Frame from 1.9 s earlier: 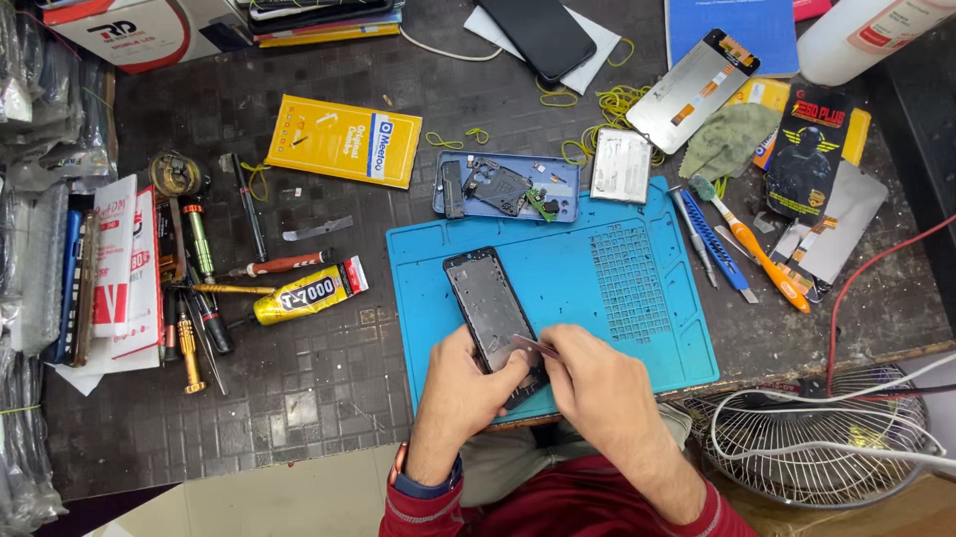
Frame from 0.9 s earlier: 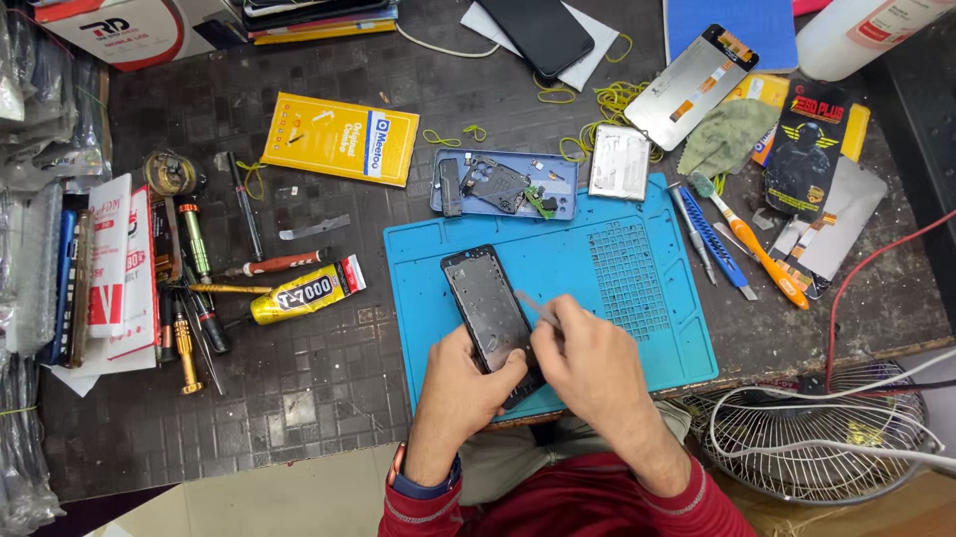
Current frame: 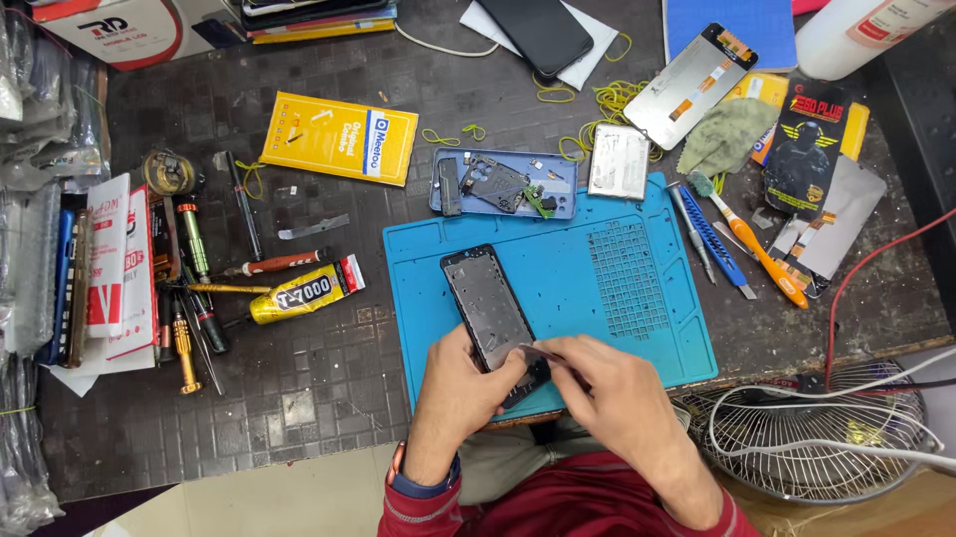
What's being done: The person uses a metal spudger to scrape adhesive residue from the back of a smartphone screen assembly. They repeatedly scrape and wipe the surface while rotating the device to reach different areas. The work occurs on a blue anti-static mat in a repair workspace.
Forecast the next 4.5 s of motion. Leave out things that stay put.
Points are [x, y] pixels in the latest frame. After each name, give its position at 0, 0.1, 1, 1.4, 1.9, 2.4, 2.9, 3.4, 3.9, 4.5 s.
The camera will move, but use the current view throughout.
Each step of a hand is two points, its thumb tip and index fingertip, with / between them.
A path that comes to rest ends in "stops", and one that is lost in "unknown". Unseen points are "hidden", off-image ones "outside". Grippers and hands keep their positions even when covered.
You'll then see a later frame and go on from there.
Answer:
metal tweezers (spudger tool): [548, 355] [556, 369] [541, 345] [538, 352] [550, 355] [532, 343] [550, 355] [553, 369] [645, 354] [614, 377]
right hand: [555, 367]/[541, 343] [563, 381]/[549, 357] [548, 357]/[541, 332] [546, 366]/[544, 347] [552, 368]/[552, 350] [546, 356]/[540, 340] [550, 363]/[547, 343] [560, 381]/[556, 365] [630, 360]/[616, 335] [602, 377]/[604, 362]

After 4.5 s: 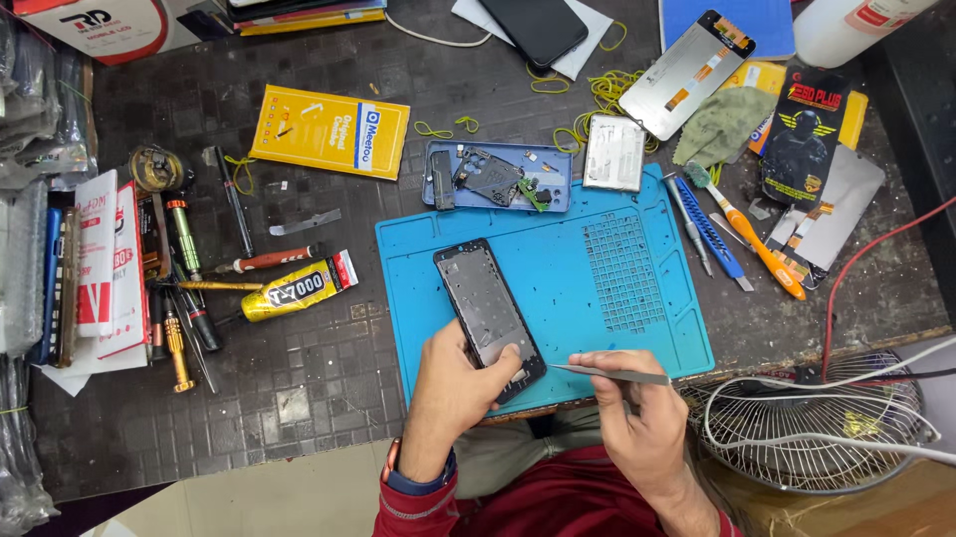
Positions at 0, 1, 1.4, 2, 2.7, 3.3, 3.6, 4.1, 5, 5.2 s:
metal tweezers (spudger tool): [609, 373] [600, 386] [598, 386] [596, 388] [586, 387] [588, 382] [594, 382] [589, 374] stops
right hand: [597, 373]/[599, 358] [585, 379]/[588, 366] [582, 379]/[585, 370] [578, 379]/[584, 371] [570, 377]/[573, 368] [575, 377]/[578, 368] [586, 385]/[586, 375] [579, 369]/[579, 361] stops

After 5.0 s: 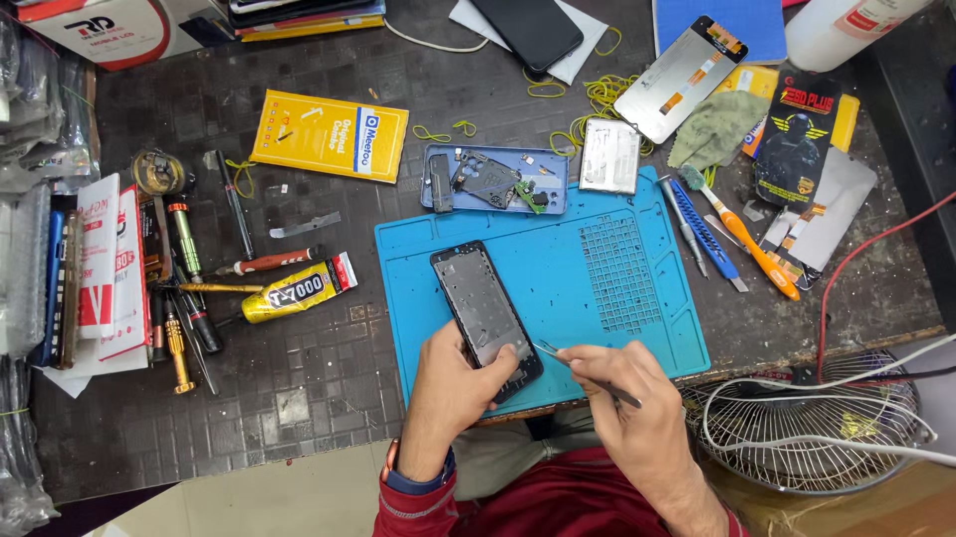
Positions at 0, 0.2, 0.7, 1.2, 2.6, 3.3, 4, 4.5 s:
black smartphone frame: [485, 321] [486, 323] [486, 322] [484, 322] [483, 320] [501, 359] stops
metal tweezers (spudger tool): [590, 376] [589, 376] [587, 379] [582, 372] [529, 289] [595, 343] [596, 334] [608, 333]
left hand: [512, 346]/[507, 337] [513, 348]/[508, 337] [512, 348]/[507, 338] [513, 346]/[507, 335] [511, 348]/[505, 339] [504, 397]/[513, 378] [495, 381]/[505, 374] [491, 379]/[503, 360]
right hand: [580, 372]/[580, 364] [577, 370]/[579, 361] [578, 373]/[576, 366] [570, 365]/[571, 357] [524, 283]/[515, 275] [590, 349]/[587, 336] [587, 336]/[589, 332] [586, 322]/[606, 318]

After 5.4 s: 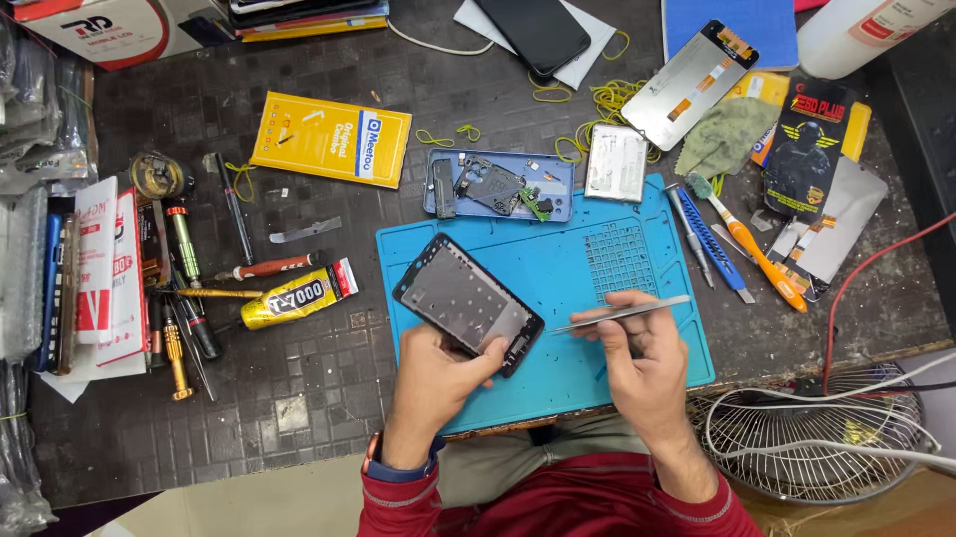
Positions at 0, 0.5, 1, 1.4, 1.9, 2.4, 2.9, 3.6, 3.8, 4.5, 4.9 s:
metal tweezers (spudger tool): [623, 313] [617, 313] [597, 317] [554, 303] [546, 303] [543, 303] [559, 299] [624, 329] [623, 353] [608, 352] [601, 365]
left hand: [500, 345]/[496, 336] [504, 346]/[496, 342] [508, 342]/[498, 344] [510, 345]/[497, 329] [507, 341]/[499, 325] [506, 342]/[498, 324] [507, 341]/[496, 331] [504, 329]/[467, 300] [507, 335]/[473, 304] stops
right hand: [606, 320]/[614, 299] [603, 318]/[612, 301] [590, 330]/[587, 321] [547, 324]/[563, 317] [543, 324]/[558, 315] [541, 320]/[560, 316] [563, 315]/[568, 307] [604, 329]/[605, 312] [593, 349]/[603, 336] [583, 343]/[595, 336] [571, 351]/[584, 354]

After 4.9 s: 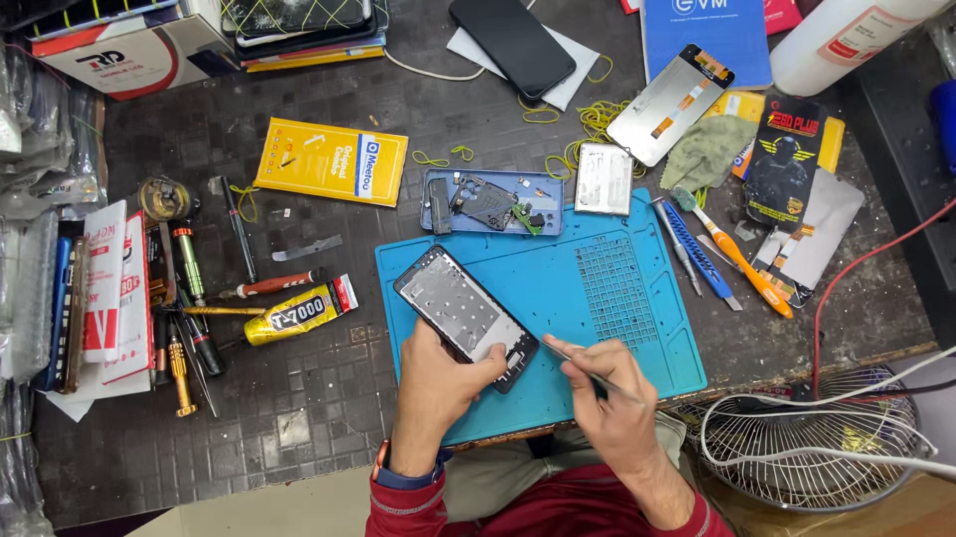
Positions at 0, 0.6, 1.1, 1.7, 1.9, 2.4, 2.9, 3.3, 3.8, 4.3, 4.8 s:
metal tweezers (spudger tool): [596, 374] [634, 378] [628, 352] [604, 331] [597, 335] [588, 335] [590, 335] [600, 335] [599, 340] [601, 346] [600, 356]
left hand: [502, 347]/[473, 320] [502, 342]/[479, 322] [489, 337]/[486, 332] stops
right hand: [567, 361]/[579, 364] [601, 374]/[601, 366] [621, 358]/[608, 345] [583, 340]/[589, 325] [574, 344]/[582, 331] [568, 342]/[575, 332] [571, 340]/[577, 329] [579, 341]/[585, 330] [575, 344]/[587, 336] [574, 344]/[587, 341] [573, 349]/[589, 353]

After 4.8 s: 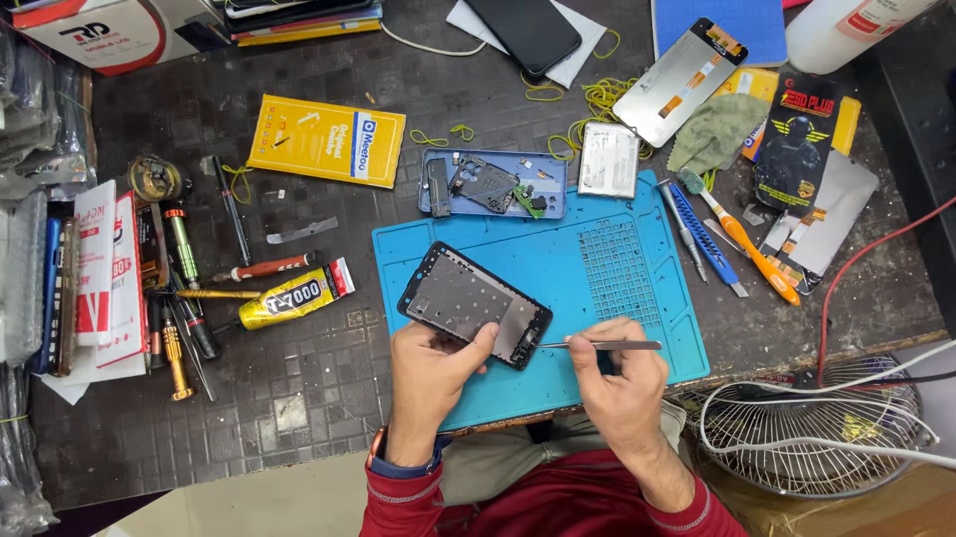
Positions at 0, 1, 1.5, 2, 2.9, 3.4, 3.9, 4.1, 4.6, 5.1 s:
black smartphone frame: [474, 304] [512, 381] [510, 364] [485, 334] [487, 397] [453, 401] [468, 317] [473, 312] [494, 305] [504, 302]
metal tweezers (spudger tool): [602, 345] [620, 335] [617, 343] [644, 331] [592, 343] [618, 331] [651, 323] stops
left hand: [493, 329]/[486, 326] [501, 400]/[515, 370] [512, 379]/[513, 357] [495, 359]/[490, 337] [503, 332]/[515, 329] [444, 318]/[469, 327] [427, 314]/[428, 282] [446, 313]/[430, 281] [487, 342]/[444, 297] [494, 334]/[457, 301]
right hand: [575, 337]/[590, 342] [607, 337]/[613, 331] [600, 347]/[600, 341] [646, 324]/[638, 323] [575, 351]/[583, 336] [607, 334]/[613, 325] [651, 325]/[647, 315] [643, 325]/[641, 315] [636, 326]/[639, 317] [628, 323]/[636, 310]

